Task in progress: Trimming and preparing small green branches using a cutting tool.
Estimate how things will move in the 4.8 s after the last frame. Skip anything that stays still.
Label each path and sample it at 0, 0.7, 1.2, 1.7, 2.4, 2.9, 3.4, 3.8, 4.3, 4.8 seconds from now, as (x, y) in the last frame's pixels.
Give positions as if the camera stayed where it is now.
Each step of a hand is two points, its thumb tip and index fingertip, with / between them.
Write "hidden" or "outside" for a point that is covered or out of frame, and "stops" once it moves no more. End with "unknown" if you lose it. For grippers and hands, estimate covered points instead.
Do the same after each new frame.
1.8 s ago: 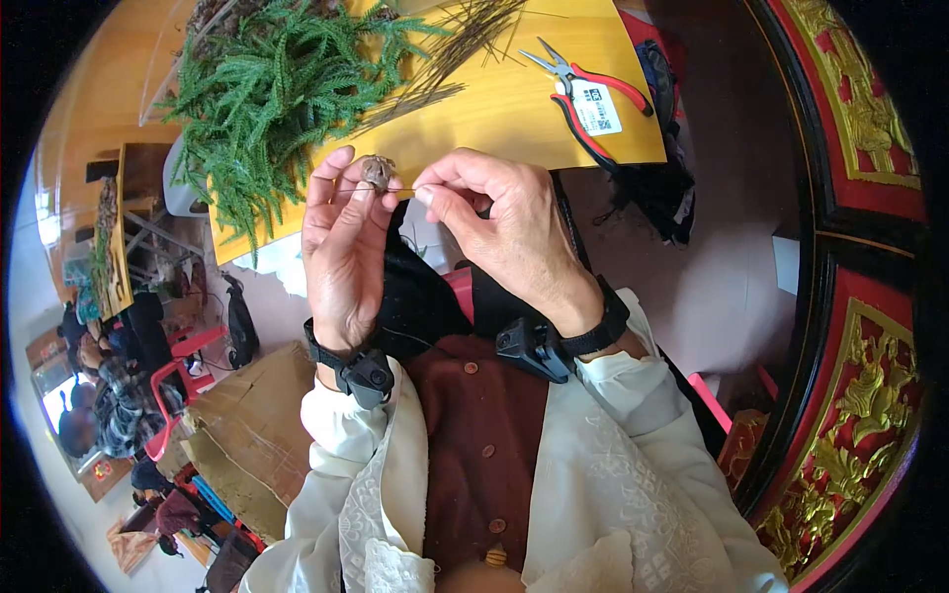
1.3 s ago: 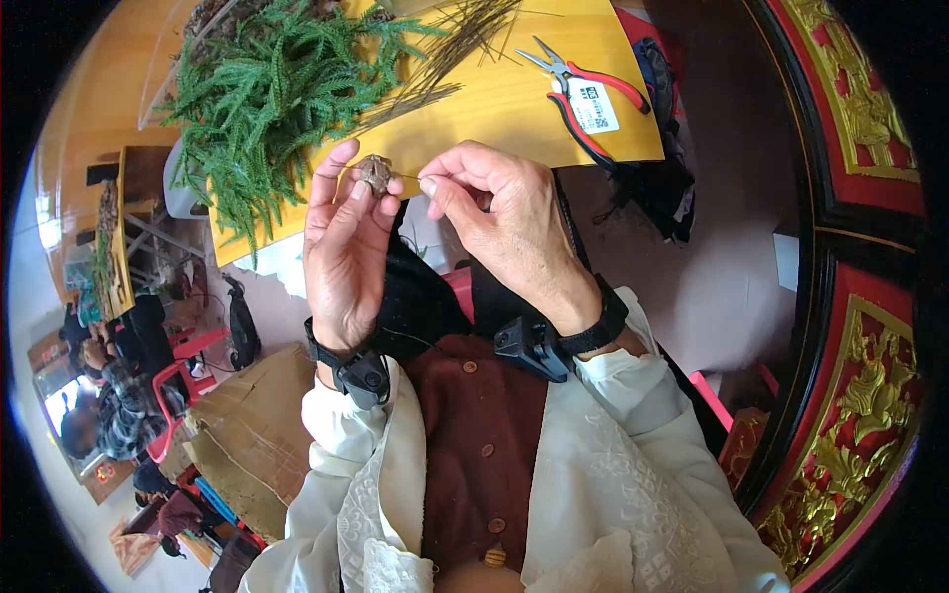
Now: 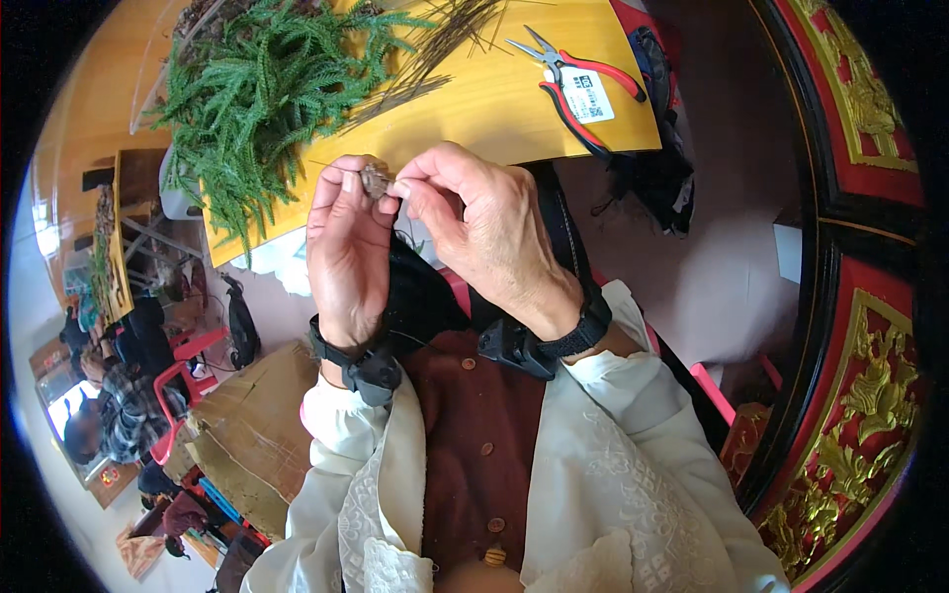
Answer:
small brown pine cone: (374, 179) (369, 188) (364, 194) (370, 199) (375, 194) (379, 203) (388, 209) (381, 206) (373, 200) (375, 194)
thin brown wire: (390, 182) (389, 185) (389, 193) (394, 193) (396, 191) (401, 198) (409, 199) (401, 200) (395, 200) (390, 191)
left hand: (341, 183)/(353, 160) (333, 193)/(350, 171) (328, 192)/(347, 169) (338, 195)/(357, 173) (342, 193)/(358, 175) (346, 199)/(368, 180) (355, 200)/(378, 187) (350, 199)/(368, 183) (350, 204)/(364, 167) (348, 205)/(361, 172)
right hand: (414, 184)/(417, 178) (424, 184)/(422, 181) (422, 188)/(421, 188) (424, 182)/(422, 179) (423, 190)/(424, 187) (429, 189)/(430, 186) (439, 181)/(434, 179) (431, 190)/(430, 188) (421, 193)/(408, 188) (415, 184)/(409, 179)

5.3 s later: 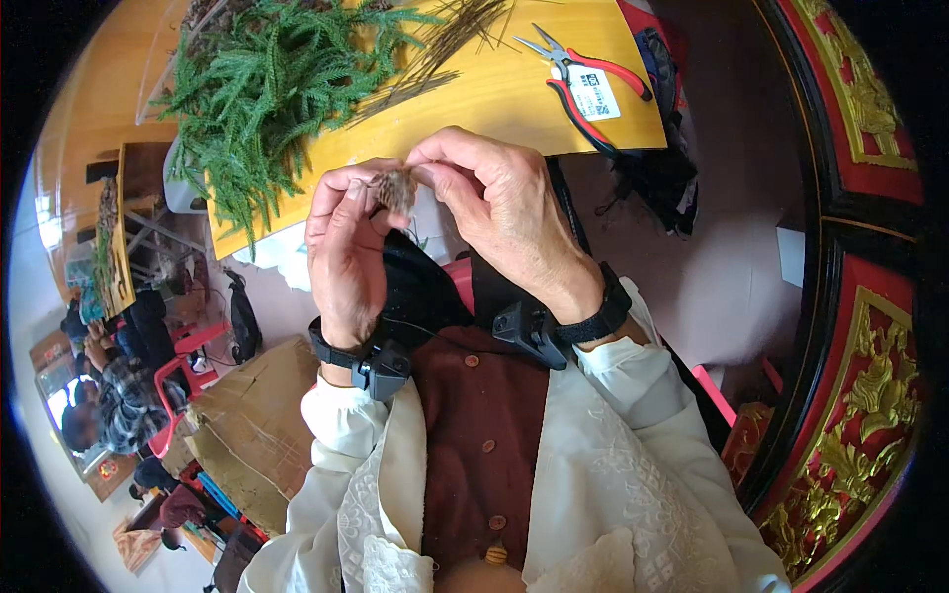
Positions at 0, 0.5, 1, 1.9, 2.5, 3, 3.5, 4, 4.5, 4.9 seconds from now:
small brown pine cone: (394, 190) (399, 177) (382, 180) (379, 220) (385, 238) (355, 223) (350, 210) (366, 210) (379, 195) (379, 193)
thin brown wire: (403, 170) (403, 158) (347, 175) (349, 186) (365, 190) (342, 178) (348, 162) (379, 185) (393, 174) (343, 170)
left hand: (351, 187)/(369, 171) (349, 189)/(378, 159) (336, 186)/(360, 151) (348, 195)/(374, 198) (359, 201)/(388, 218) (327, 199)/(346, 182) (327, 187)/(344, 166) (349, 207)/(367, 187) (356, 195)/(370, 185) (348, 184)/(369, 173)
right hand: (429, 167)/(421, 159) (442, 156)/(431, 142) (428, 170)/(413, 155) (414, 188)/(409, 182) (422, 206)/(421, 200) (412, 176)/(412, 182) (363, 170)/(360, 175) (383, 154)/(378, 176) (400, 143)/(391, 164) (405, 144)/(397, 169)

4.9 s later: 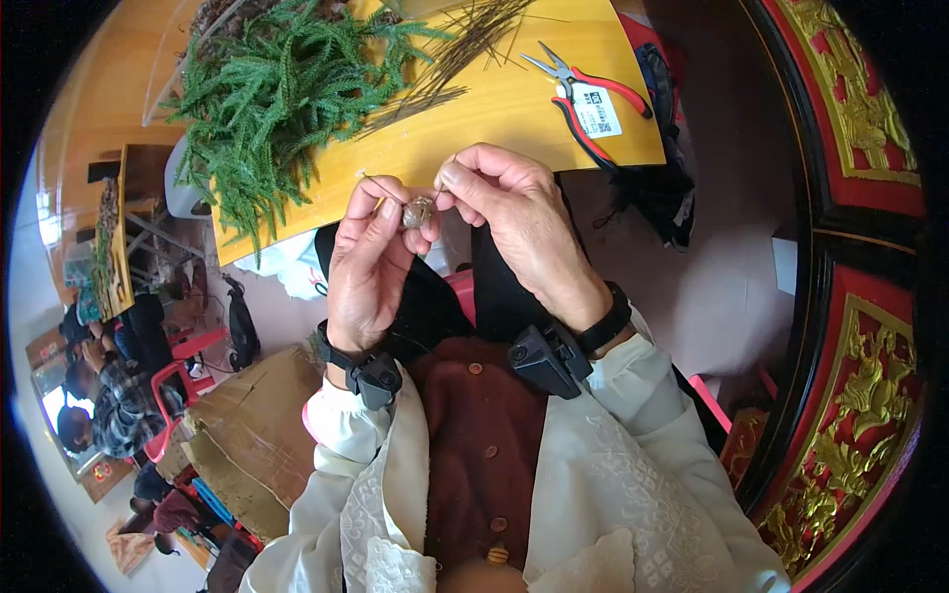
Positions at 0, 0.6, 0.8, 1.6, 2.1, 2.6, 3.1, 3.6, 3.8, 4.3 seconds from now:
small brown pine cone: (418, 212) (432, 212) (433, 214) (421, 224) (416, 223) (427, 222) (436, 227) (431, 216) (416, 218) hidden
thin brown wire: (385, 190) (399, 192) (400, 199) (383, 208) (391, 202) (405, 189) (431, 180) (434, 170) (423, 169) (419, 175)
left hand: (390, 203)/(408, 193) (410, 207)/(422, 193) (410, 208)/(425, 200) (390, 217)/(404, 219) (387, 205)/(403, 210) (407, 205)/(413, 195) (426, 216)/(403, 180) (420, 200)/(445, 190) (411, 204)/(437, 206) (404, 198)/(416, 211)
right hand: (445, 169)/(434, 191) (455, 165)/(448, 187) (454, 165)/(446, 186) (441, 181)/(437, 205) (441, 185)/(439, 205) (447, 178)/(449, 186) (433, 194)/(433, 195) (434, 182)/(429, 186) (423, 183)/(422, 179) (423, 190)/(430, 187)

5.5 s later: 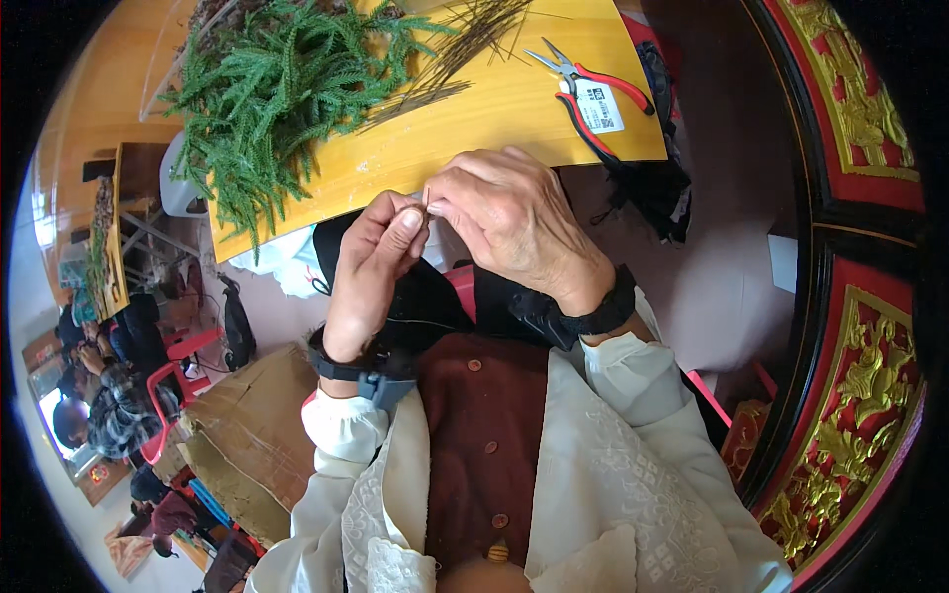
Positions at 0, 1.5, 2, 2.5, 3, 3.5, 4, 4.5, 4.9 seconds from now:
small brown pine cone: hidden (419, 217) (436, 189) (459, 151) (552, 112) (561, 98) (426, 142) (454, 138) (432, 157)
thin brown wire: (424, 203) hidden (408, 155) (448, 112) (541, 44) (544, 21) (414, 73) (440, 80) (422, 122)
green fir sprig: hidden hidden hidden hidden hidden hidden (171, 75) (325, 45) (351, 54)
left hand: (414, 209)/(431, 221) (400, 200)/(436, 215) (408, 174)/(426, 179) (477, 150)/(466, 153) outside outside (124, 85)/(166, 46) (275, 95)/(318, 62) (325, 104)/(353, 77)
right hand: (447, 202)/(445, 196) (444, 204)/(440, 187) (457, 165)/(463, 147) (496, 121)/(475, 114) (590, 65)/(558, 70) (600, 43)/(562, 45) (458, 83)/(437, 87) (484, 84)/(456, 84) (456, 131)/(451, 118)

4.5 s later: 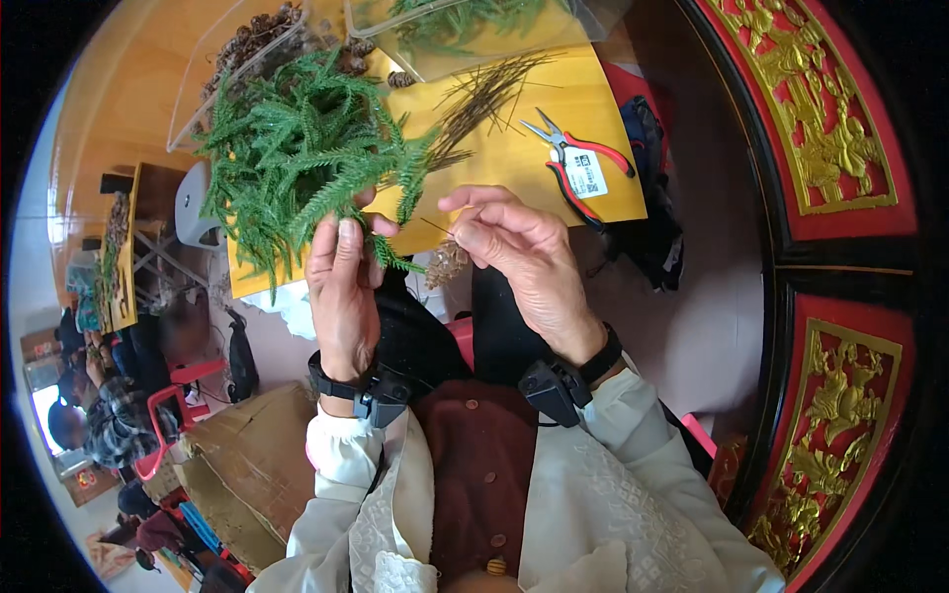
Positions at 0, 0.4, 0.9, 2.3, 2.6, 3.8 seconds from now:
thin brown wire: (439, 228) (430, 247) (446, 216) (427, 254) (433, 252) hidden
green fir sprig: (371, 185) (385, 186) (379, 214) (437, 228) (439, 228) (440, 235)
left hand: (342, 218)/(365, 194) (371, 223)/(386, 200) (344, 231)/(359, 208) (401, 256)/(397, 236) (404, 253)/(408, 241) (410, 252)/(422, 244)
right hand: (462, 232)/(448, 229) (448, 252)/(446, 244) (464, 224)/(457, 222) (446, 257)/(443, 257) (449, 252)/(445, 253) (450, 252)/(460, 248)

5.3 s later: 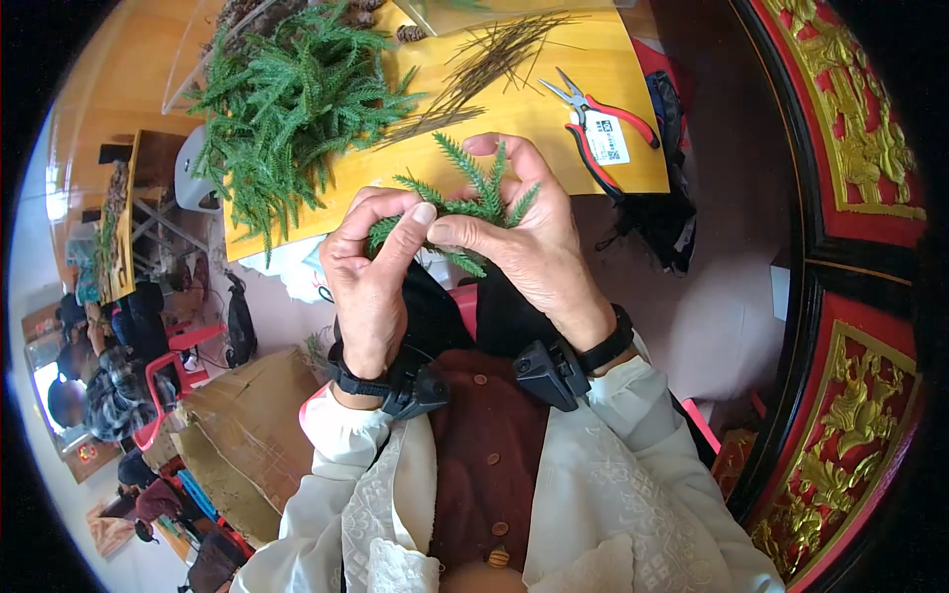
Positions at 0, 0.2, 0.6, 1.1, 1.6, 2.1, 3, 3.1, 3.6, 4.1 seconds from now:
small brown pine cone: hidden hidden (454, 255) (454, 243) (351, 290) hidden hidden hidden hidden hidden
thin brown wire: hidden hidden hidden (440, 191) (351, 236) (224, 273) hidden hidden hidden hidden
green fir sprig: (463, 208) (459, 211) (466, 208) (474, 218) (380, 268) (249, 303) (241, 408) (250, 403) (278, 413) (299, 399)
red-handled pliers: (586, 111) (586, 111) (586, 111) (586, 111) (586, 111) (533, 115) (398, 290) (401, 286) (394, 299) (405, 286)
left hand: (430, 219)/(425, 206) (426, 221)/(420, 206) (429, 226)/(428, 217) (441, 217)/(443, 209) (343, 259)/(344, 255) (226, 293)/(225, 290) (205, 370)/(226, 368) (212, 368)/(239, 368) (252, 376)/(262, 378) (272, 354)/(294, 357)
right hand: (433, 223)/(465, 149) (430, 231)/(463, 151) (438, 224)/(443, 197) (467, 197)/(471, 189) (369, 276)/(370, 225) (447, 171)/(463, 100) (305, 361)/(290, 325) (313, 352)/(295, 317) (346, 349)/(310, 329) (370, 331)/(342, 314)

